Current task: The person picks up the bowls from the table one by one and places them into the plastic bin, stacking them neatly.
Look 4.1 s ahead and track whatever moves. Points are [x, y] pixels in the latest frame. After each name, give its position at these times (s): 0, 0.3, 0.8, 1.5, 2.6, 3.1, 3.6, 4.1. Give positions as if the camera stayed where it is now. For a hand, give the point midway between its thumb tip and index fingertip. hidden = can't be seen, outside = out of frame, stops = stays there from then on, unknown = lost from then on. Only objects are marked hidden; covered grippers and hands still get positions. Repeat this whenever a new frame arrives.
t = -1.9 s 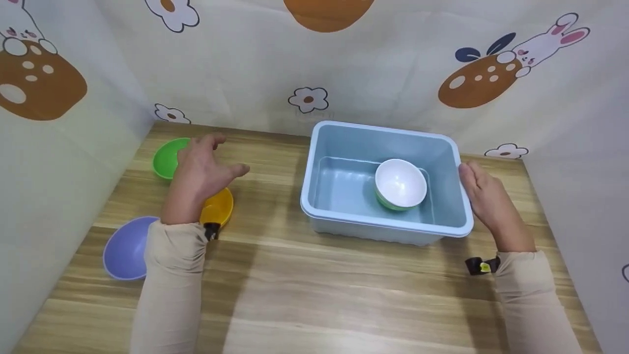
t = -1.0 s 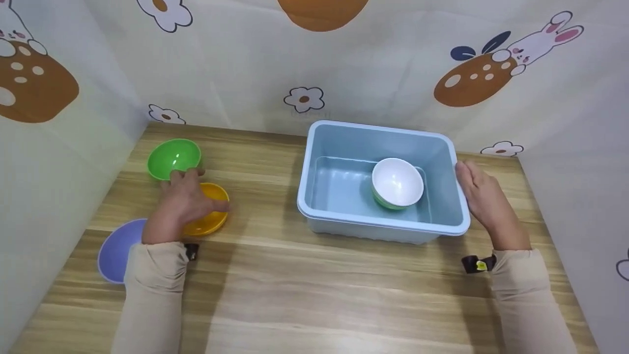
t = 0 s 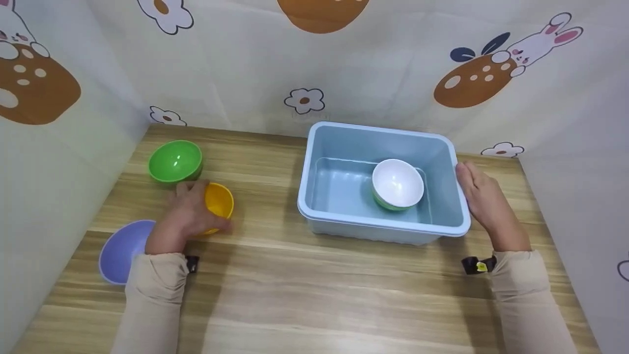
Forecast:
yellow plastic bowl: [209, 208] [210, 207] [210, 200] [217, 192] [244, 159] [265, 146] [291, 139] [331, 136]
left hand: [216, 205] [217, 204] [215, 197] [221, 188] [251, 158] [271, 148] [298, 140] [337, 141]

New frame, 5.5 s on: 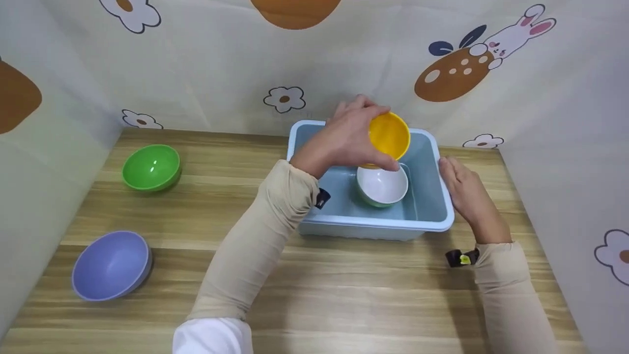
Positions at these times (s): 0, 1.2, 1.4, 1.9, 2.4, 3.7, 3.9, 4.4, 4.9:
yellow plastic bowl: [383, 139] [409, 152] [408, 153] [399, 159] [397, 172] [384, 182] stops
left hand: [393, 142] [416, 153] [416, 156] [407, 165] [405, 179] [391, 187] [388, 187] [387, 186] [394, 175]

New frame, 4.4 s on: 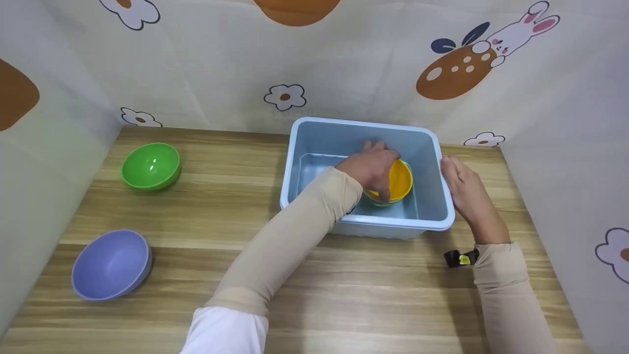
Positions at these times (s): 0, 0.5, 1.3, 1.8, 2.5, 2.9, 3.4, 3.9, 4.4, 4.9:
left hand: [389, 184] [395, 173] [407, 135] [408, 119] [334, 96] [273, 89] [177, 87] [152, 103] [147, 127] [155, 144]

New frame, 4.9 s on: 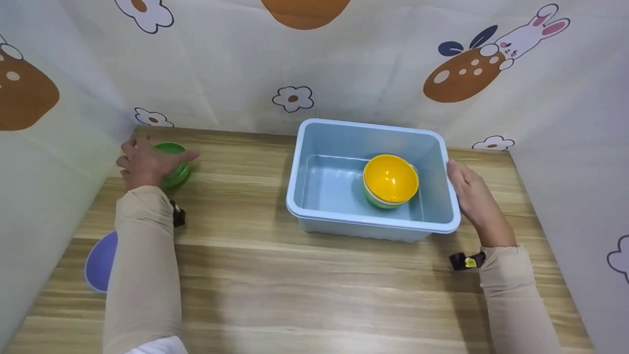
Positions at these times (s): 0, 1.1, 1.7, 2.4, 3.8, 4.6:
green plastic bowl: [165, 164] [167, 164] [171, 161] [187, 133] [261, 119] [299, 113]
left hand: [167, 143] [170, 154] [175, 152] [194, 121] [269, 112] [310, 112]

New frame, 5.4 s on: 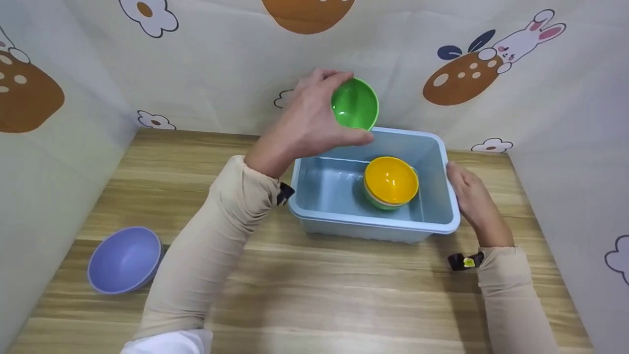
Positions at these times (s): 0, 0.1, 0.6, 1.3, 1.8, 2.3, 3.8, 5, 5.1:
green plastic bowl: [351, 106] [357, 109] [382, 117] [397, 124] [413, 139] [412, 153] [398, 177] [394, 182] [395, 182]
left hand: [359, 109] [366, 111] [393, 118] [408, 128] [422, 143] [423, 157] [406, 181] [404, 186] [404, 187]

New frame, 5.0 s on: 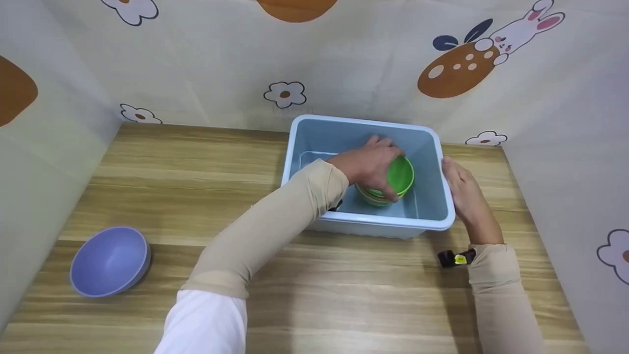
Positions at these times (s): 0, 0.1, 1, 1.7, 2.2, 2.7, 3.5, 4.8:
left hand: [398, 181] [398, 182] [399, 183] [405, 174] [412, 162] [413, 146] [341, 122] [163, 142]

